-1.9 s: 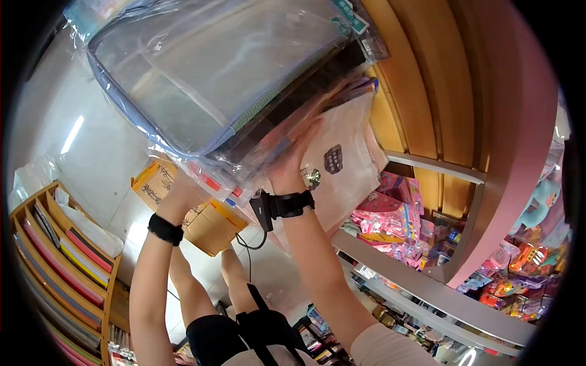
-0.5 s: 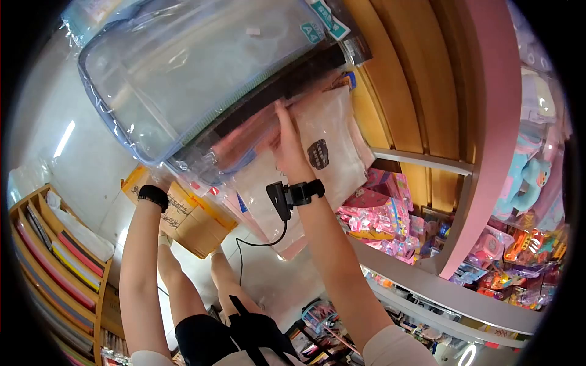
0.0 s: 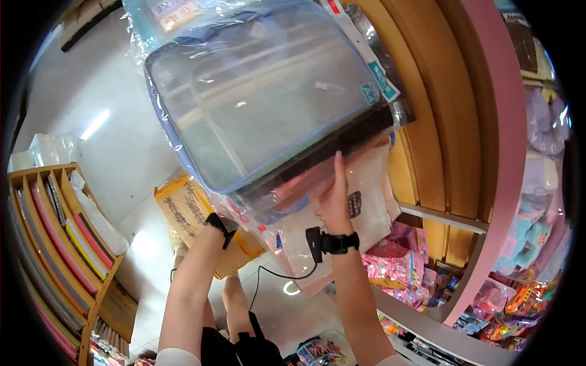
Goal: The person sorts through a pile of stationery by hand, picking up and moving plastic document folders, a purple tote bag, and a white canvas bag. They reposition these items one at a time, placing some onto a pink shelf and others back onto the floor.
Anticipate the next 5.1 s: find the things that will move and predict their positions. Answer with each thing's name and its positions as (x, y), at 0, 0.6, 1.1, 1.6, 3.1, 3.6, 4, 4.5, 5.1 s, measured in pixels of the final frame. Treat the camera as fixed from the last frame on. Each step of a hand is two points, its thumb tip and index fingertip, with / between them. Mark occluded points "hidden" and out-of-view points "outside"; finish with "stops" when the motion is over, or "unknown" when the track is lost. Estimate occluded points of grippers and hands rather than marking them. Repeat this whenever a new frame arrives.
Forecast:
stack of clear plastic document folders: (267, 110) (265, 119) (276, 128) (297, 131) stops
white printed canvas bag in plastic wrap: (339, 209) (339, 209) (339, 209) (339, 209) (339, 209) (339, 209) (339, 209) (339, 209) (330, 219)
left hand: (250, 191)/(250, 182) (240, 180)/(242, 172) (226, 207)/(228, 200) (237, 215)/(240, 207) (242, 148)/(197, 122) (190, 330)/(193, 317) outside/(240, 363) outside/(204, 354) (206, 350)/(202, 335)
right hand: (339, 159)/(326, 153) (339, 147)/(331, 142) (329, 153)/(324, 148) (357, 168)/(375, 157) (275, 336)/(279, 326) outside (301, 339)/(300, 330) (323, 274)/(321, 271) (341, 249)/(347, 245)

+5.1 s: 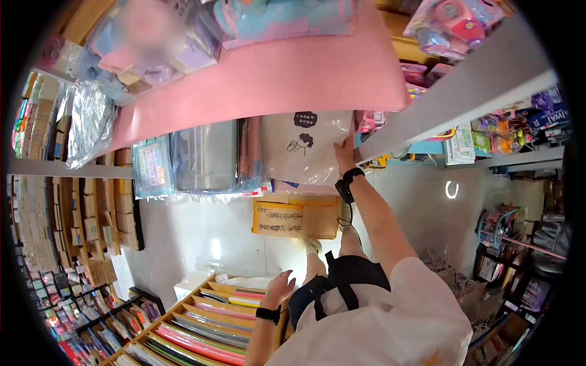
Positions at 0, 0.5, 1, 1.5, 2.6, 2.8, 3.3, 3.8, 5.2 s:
white printed canvas bag in plastic wrap: (304, 142) (295, 135) (296, 131) (303, 128) (307, 132) (307, 132) (306, 131) (311, 127) (311, 127)
left hand: (293, 279)/(289, 271) (288, 188)/(283, 185) (287, 166)/(288, 167) (294, 167)/(294, 168) (291, 177)/(292, 175) (290, 175)/(294, 175) (288, 174)/(293, 172) (297, 168)/(301, 169) (348, 252)/(345, 254)
right hand: (334, 146)/(340, 138) (330, 135)/(330, 126) (329, 128)/(332, 118) (337, 127)/(344, 118) (337, 182)/(334, 183) (336, 181)/(333, 182) (342, 200)/(341, 197) (354, 228)/(353, 225) (384, 153)/(390, 144)

